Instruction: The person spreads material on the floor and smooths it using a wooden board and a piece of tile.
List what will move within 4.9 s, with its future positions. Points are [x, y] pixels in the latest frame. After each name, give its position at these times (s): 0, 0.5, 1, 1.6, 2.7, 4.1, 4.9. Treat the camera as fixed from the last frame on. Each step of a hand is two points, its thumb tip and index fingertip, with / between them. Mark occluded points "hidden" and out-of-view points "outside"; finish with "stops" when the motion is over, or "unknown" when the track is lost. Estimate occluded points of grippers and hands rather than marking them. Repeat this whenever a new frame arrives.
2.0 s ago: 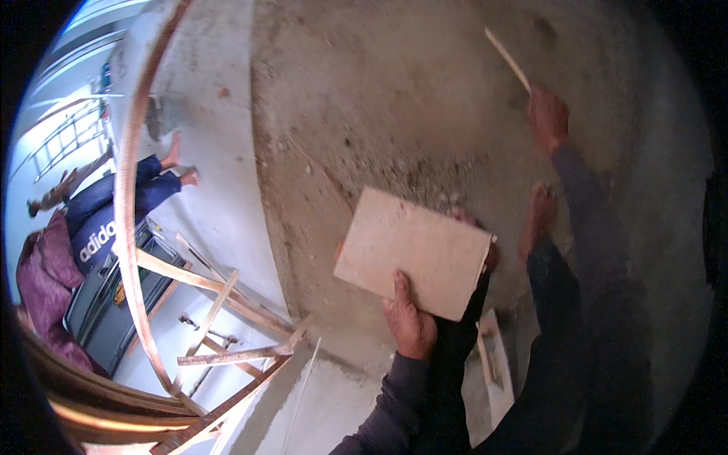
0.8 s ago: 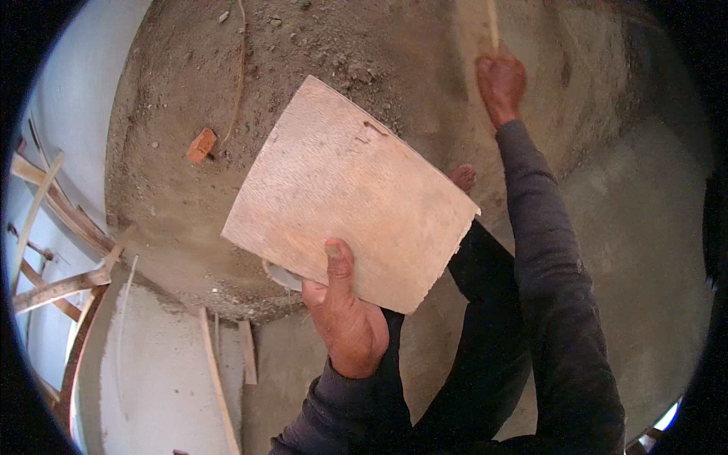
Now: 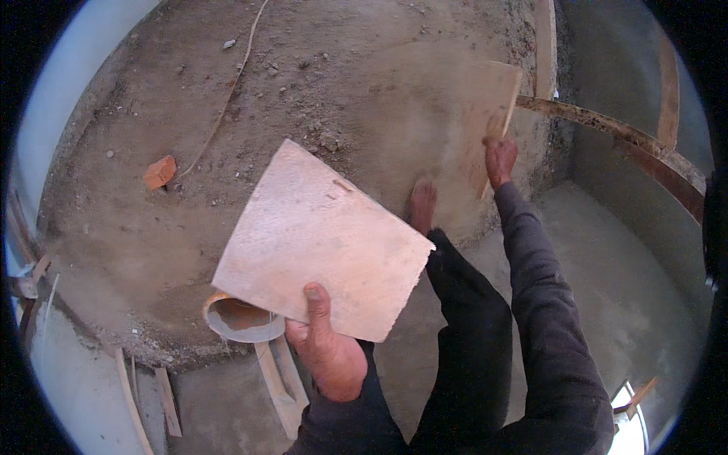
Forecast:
square plywood board: [321, 243] [290, 255] [333, 218] [331, 205] [314, 219] [277, 294] [286, 319]
narrow wooden plank: [491, 127] [502, 84] [473, 52] [502, 8] outside [299, 68] [255, 134]
orange plastic bucket: [243, 314] hidden hidden hidden [201, 270] [194, 313] [208, 311]
left hand: [313, 286]/[304, 269] [273, 300]/[265, 277] [317, 265]/[296, 245] [320, 252]/[290, 239] [305, 271]/[285, 259] [274, 348]/[273, 326] [287, 371]/[284, 348]
right hand: [484, 139]/[489, 141] [505, 79]/[508, 86] [470, 64]/[474, 61] [492, 13]/[500, 13] outside [326, 60]/[303, 53] [287, 149]/[279, 140]

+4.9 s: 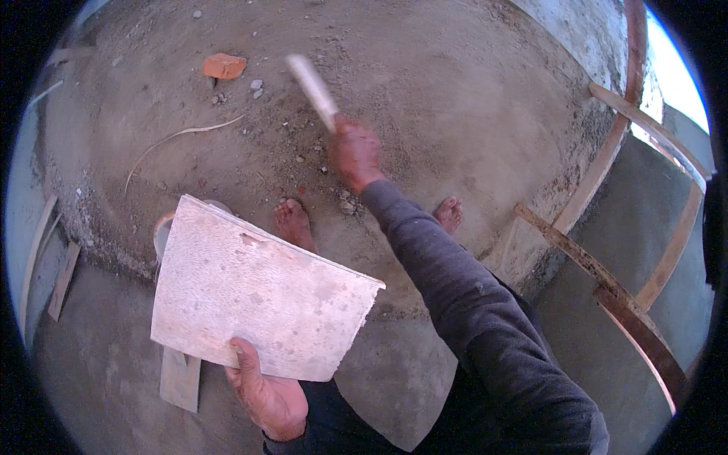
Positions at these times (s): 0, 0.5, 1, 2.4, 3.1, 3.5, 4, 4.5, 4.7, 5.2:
square plywood board: [259, 291] [247, 284] [234, 285] [199, 294] [217, 316] [207, 321] [201, 323] [199, 316] [197, 313] [192, 305]
narrow wooden plank: [324, 105] [408, 54] [380, 23] [221, 90] [433, 186] [380, 156] [248, 139] [292, 121] [212, 133] [209, 121]
orange plastic bucket: [182, 231] [170, 230] [154, 245] [149, 265] [156, 267] [165, 257] [161, 261] [158, 259] [157, 260] [153, 262]
left hand: [236, 346]/[235, 318] [219, 340]/[227, 315] [211, 341]/[218, 317] [199, 327]/[220, 310] [207, 353]/[219, 332] [195, 355]/[206, 338] [190, 354]/[204, 337] [189, 349]/[206, 334] unknown
right hand: [340, 138]/[339, 126] [401, 81]/[405, 77] [379, 46]/[389, 44] [228, 94]/[236, 80] [426, 194]/[436, 198] [363, 178]/[374, 177] [261, 134]/[265, 129] [280, 138]/[289, 135] [233, 148]/[242, 142] [232, 139]/[239, 125]

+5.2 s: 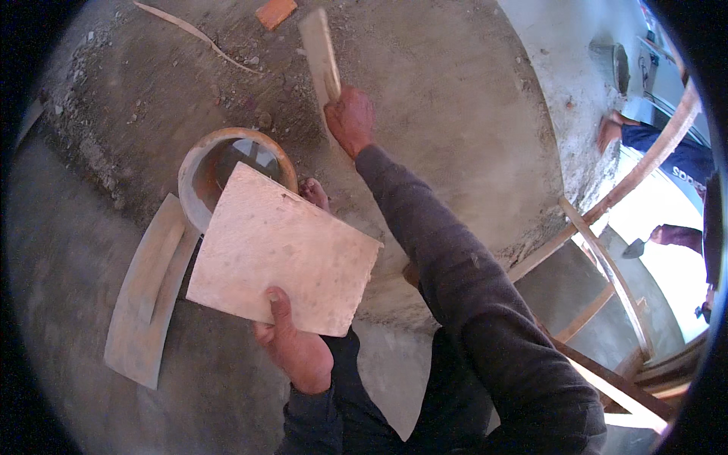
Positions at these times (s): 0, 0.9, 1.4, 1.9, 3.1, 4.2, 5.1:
square plywood board: [283, 251] [288, 226] [294, 227] [315, 230] [281, 233] [254, 215] [330, 369]
narrow wooden plank: [324, 71] [512, 96] [551, 100] [513, 53] [417, 19] [420, 96] [348, 122]
orange plastic bucket: [235, 179] [264, 141] [264, 137] [255, 141] [212, 173] [192, 170] [305, 325]
left hand: [273, 293]/[269, 276] [272, 262]/[256, 261] [282, 260]/[265, 258] [298, 269]/[282, 263] [273, 277]/[282, 261] [225, 243]/[232, 224] [326, 397]/[326, 390]
right hand: [337, 102]/[348, 95] [505, 96]/[512, 101] [546, 97]/[554, 99] [506, 62]/[511, 60] [404, 29]/[417, 27] [457, 102]/[448, 90] [351, 112]/[346, 110]

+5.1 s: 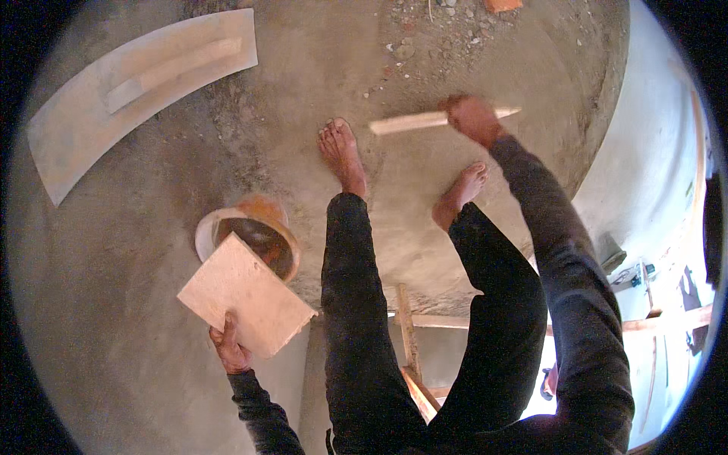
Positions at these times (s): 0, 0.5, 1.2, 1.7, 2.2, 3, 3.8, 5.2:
square plywood board: [246, 296] [284, 322] [305, 314] [298, 315] [288, 311] [280, 299] [282, 307] [320, 291]
narrow wooden plank: [438, 118] outside [401, 57] [410, 21] [441, 77] [511, 88] [471, 62] outside
orange plastic bucket: [250, 237] [295, 270] [304, 261] [296, 261] [289, 258] [287, 252] [285, 251] [317, 232]
left hand: [227, 322]/[226, 313] [275, 336]/[272, 331] [304, 327]/[301, 321] [299, 329]/[295, 324] [285, 329]/[280, 326] [285, 320]/[276, 316] [282, 323]/[275, 316] [329, 314]/[314, 312]
right hand: [449, 116]/[446, 110] outside [427, 60]/[421, 47] [427, 23]/[430, 8] [468, 97]/[471, 88] [509, 81]/[510, 94] [488, 63]/[479, 51] outside

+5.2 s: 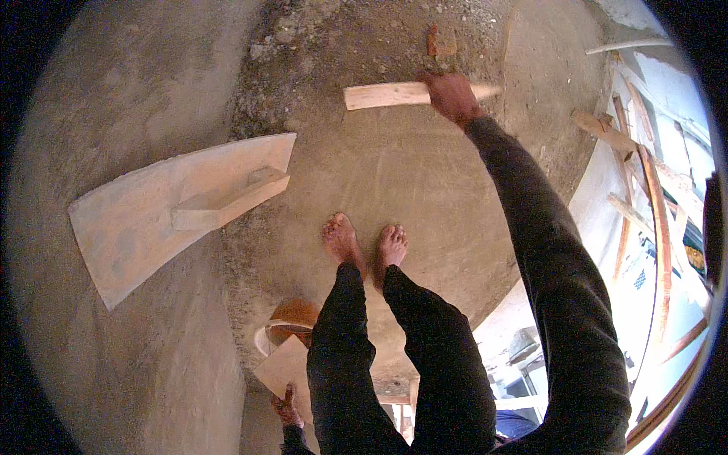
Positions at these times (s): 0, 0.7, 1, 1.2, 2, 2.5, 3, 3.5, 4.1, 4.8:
square plywood board: [288, 373] [291, 374] [282, 374] [273, 370] [248, 366] [233, 363] [217, 369] [237, 396] [293, 383] [311, 376]
narrow wooden plank: [415, 94] [434, 139] [458, 132] [477, 67] [512, 218] [487, 135] [536, 232] [529, 171] [478, 90] [452, 120]
orange plastic bucket: [288, 325] [291, 325] [289, 324] [283, 323] [263, 319] [248, 319] [239, 321] [241, 352] [299, 329] [313, 319]
left hand: [297, 392]/[281, 389] [296, 390]/[286, 389] [290, 392]/[280, 391] [285, 391]/[275, 390] [262, 385]/[250, 384] [255, 383]/[241, 380] [238, 394]/[223, 392] [267, 415]/[249, 407] [371, 163]/[366, 165] [315, 381]/[310, 380]
right hand: [433, 93]/[423, 83] [461, 129]/[449, 118] [480, 123]/[476, 116] [491, 64]/[489, 53] [511, 215]/[519, 217] [494, 138]/[497, 141] [540, 226]/[543, 230] [528, 174]/[533, 174] [476, 91]/[484, 91] [472, 121]/[462, 110]

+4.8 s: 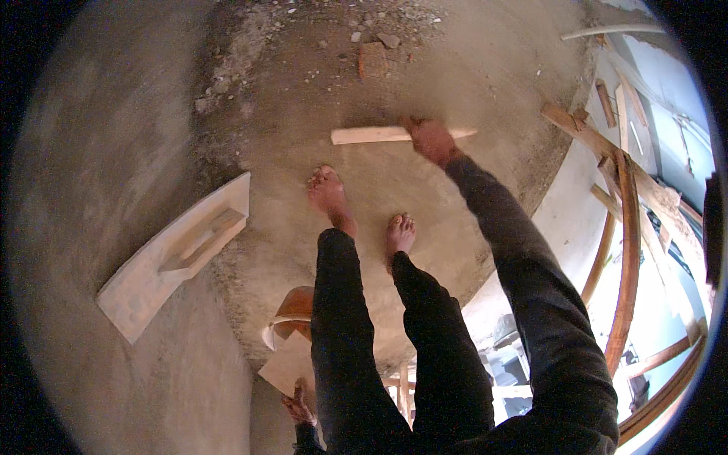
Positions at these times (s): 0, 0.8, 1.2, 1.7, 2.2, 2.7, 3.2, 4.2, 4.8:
square plywood board: [291, 366] [311, 363] [321, 360] [336, 351] [341, 357] [352, 360] [361, 353] [357, 361] [360, 362]
narrow wooden plank: [398, 134] [382, 102] [373, 115] [400, 84] [459, 122] [467, 111] [441, 89] [328, 137] [257, 217]
orange plastic bucket: [291, 318] [307, 315] [310, 312] [318, 306] [325, 324] [339, 329] [341, 333] [347, 360] [352, 362]
left hand: [294, 371]/[291, 369] [316, 384]/[308, 382] [318, 381]/[319, 378] [333, 369]/[326, 366] [336, 365]/[340, 361] [349, 371]/[352, 366] [362, 364]/[365, 357] stops
right hand: [419, 132]/[409, 122] [401, 95]/[391, 83] [396, 100]/[381, 88] [423, 76]/[412, 61] [472, 116]/[461, 97] [485, 100]/[468, 87] [452, 82]/[431, 67] [311, 156]/[319, 105] [238, 226]/[225, 206]

